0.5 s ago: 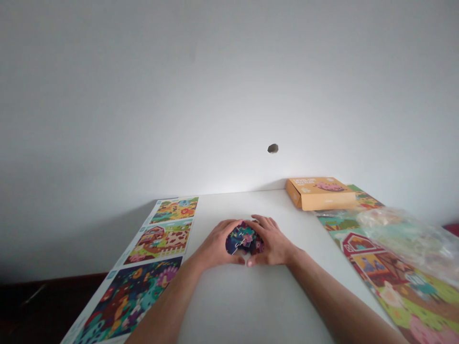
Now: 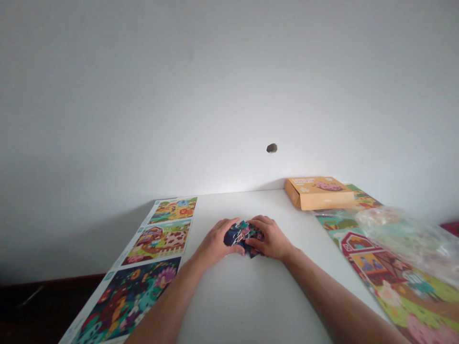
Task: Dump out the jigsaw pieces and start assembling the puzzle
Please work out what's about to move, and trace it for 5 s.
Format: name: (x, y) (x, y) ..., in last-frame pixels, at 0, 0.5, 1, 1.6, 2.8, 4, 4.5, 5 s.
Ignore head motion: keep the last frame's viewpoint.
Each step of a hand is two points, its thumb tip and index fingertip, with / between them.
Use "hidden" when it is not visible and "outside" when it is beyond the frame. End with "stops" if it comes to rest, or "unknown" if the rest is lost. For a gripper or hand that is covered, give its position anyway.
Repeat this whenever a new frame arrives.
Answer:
left hand: (244, 250)/(241, 220) (245, 252)/(242, 219) (240, 239)/(240, 215) (237, 240)/(239, 215) (242, 247)/(243, 221) (239, 246)/(238, 219) (237, 242)/(237, 219) (233, 237)/(228, 216)
right hand: (247, 242)/(246, 224) (247, 249)/(244, 226) (247, 245)/(247, 228) (253, 230)/(249, 225) (247, 252)/(243, 225) (249, 249)/(251, 215) (249, 246)/(251, 215) (257, 237)/(249, 218)

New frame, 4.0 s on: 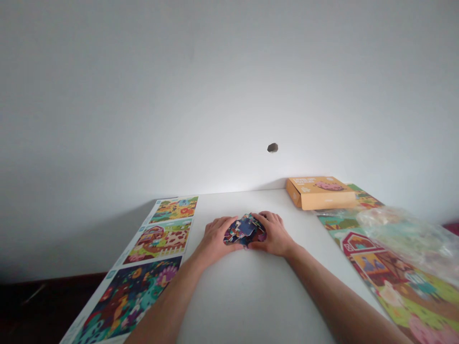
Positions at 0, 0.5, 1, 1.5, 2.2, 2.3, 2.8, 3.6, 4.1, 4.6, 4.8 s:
left hand: (240, 245)/(239, 218) (237, 242)/(238, 218) (234, 236)/(229, 216) (223, 241)/(236, 214) (239, 246)/(242, 221) (239, 245)/(242, 220) (237, 243)/(243, 226) (240, 254)/(246, 225) (240, 257)/(247, 226) (238, 243)/(230, 214) (233, 234)/(224, 213)
right hand: (249, 248)/(251, 215) (249, 245)/(252, 215) (258, 236)/(249, 218) (262, 242)/(247, 221) (249, 248)/(248, 219) (249, 245)/(248, 219) (250, 239)/(248, 219) stops

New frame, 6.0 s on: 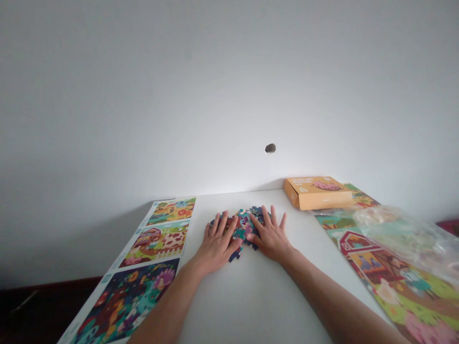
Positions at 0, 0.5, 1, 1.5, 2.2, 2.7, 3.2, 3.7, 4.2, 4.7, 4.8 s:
pile of colorful jigsaw pieces: (243, 226) (243, 225) (246, 223) (246, 223) (246, 224) (245, 223) (244, 222) (244, 220) (250, 218) (248, 211) (247, 212)
left hand: (238, 240)/(237, 217) (238, 238)/(236, 216) (236, 239)/(236, 216) (237, 239)/(235, 215) (235, 240)/(230, 211) (236, 241)/(232, 226) (232, 242)/(233, 213) (241, 239)/(238, 214) (241, 230)/(243, 209) (241, 224)/(236, 207) (241, 223)/(236, 207)
right hand: (248, 234)/(251, 214) (250, 240)/(252, 214) (257, 227)/(262, 217) (261, 229)/(255, 222) (259, 232)/(256, 216) (255, 233)/(258, 213) (256, 241)/(252, 213) (246, 239)/(250, 212) (247, 230)/(259, 208) (246, 227)/(256, 210) unknown

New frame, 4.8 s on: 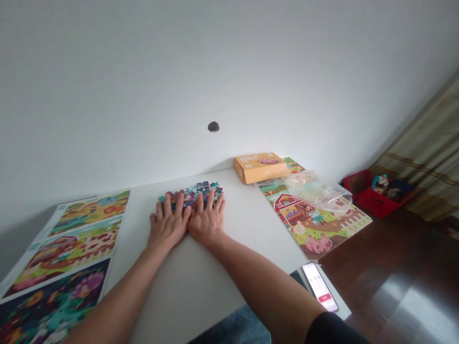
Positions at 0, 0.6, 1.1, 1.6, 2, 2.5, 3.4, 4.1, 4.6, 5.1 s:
teal and yellow jigsaw piece: hidden hidden hidden (157, 213) (157, 213) (161, 209) (186, 206) (198, 211) (212, 224) (223, 236)
left hand: (187, 209)/(180, 193) (179, 210)/(172, 195) (186, 214)/(183, 200) (206, 239)/(207, 247) (199, 236)/(196, 245) (166, 218)/(162, 204) (189, 212)/(188, 201) (199, 218)/(197, 202) (212, 232)/(211, 217) (221, 246)/(225, 235)

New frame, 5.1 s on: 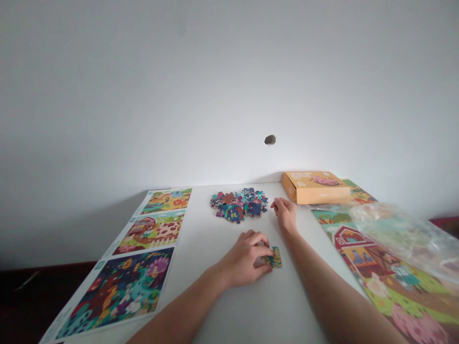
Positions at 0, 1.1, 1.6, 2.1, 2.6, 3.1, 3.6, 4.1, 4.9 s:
left hand: (271, 270)/(276, 258) (234, 222)/(234, 214) (240, 225)/(245, 213) (238, 223)/(239, 213) (238, 224)/(237, 211) (238, 216)/(238, 214) (241, 225)/(240, 210) (239, 226)/(238, 212) (237, 221)/(237, 210)

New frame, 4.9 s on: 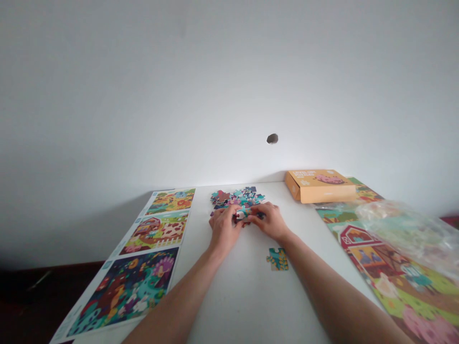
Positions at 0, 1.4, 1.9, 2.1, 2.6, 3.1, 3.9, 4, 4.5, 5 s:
left hand: (241, 220)/(241, 209) (236, 213)/(230, 202) (234, 211)/(228, 202) (235, 213)/(225, 201) (224, 214)/(221, 203) (240, 221)/(240, 208) (235, 219)/(231, 205) (233, 217)/(226, 205) (227, 215)/(222, 205) (235, 214)/(233, 198)
right hand: (251, 215)/(251, 212) (253, 217)/(254, 202) (250, 220)/(250, 204) (250, 222)/(250, 207) (251, 221)/(251, 204) (253, 219)/(252, 208) (252, 219)/(271, 198) (254, 218)/(273, 201) (264, 207)/(267, 202) (258, 206)/(257, 206)

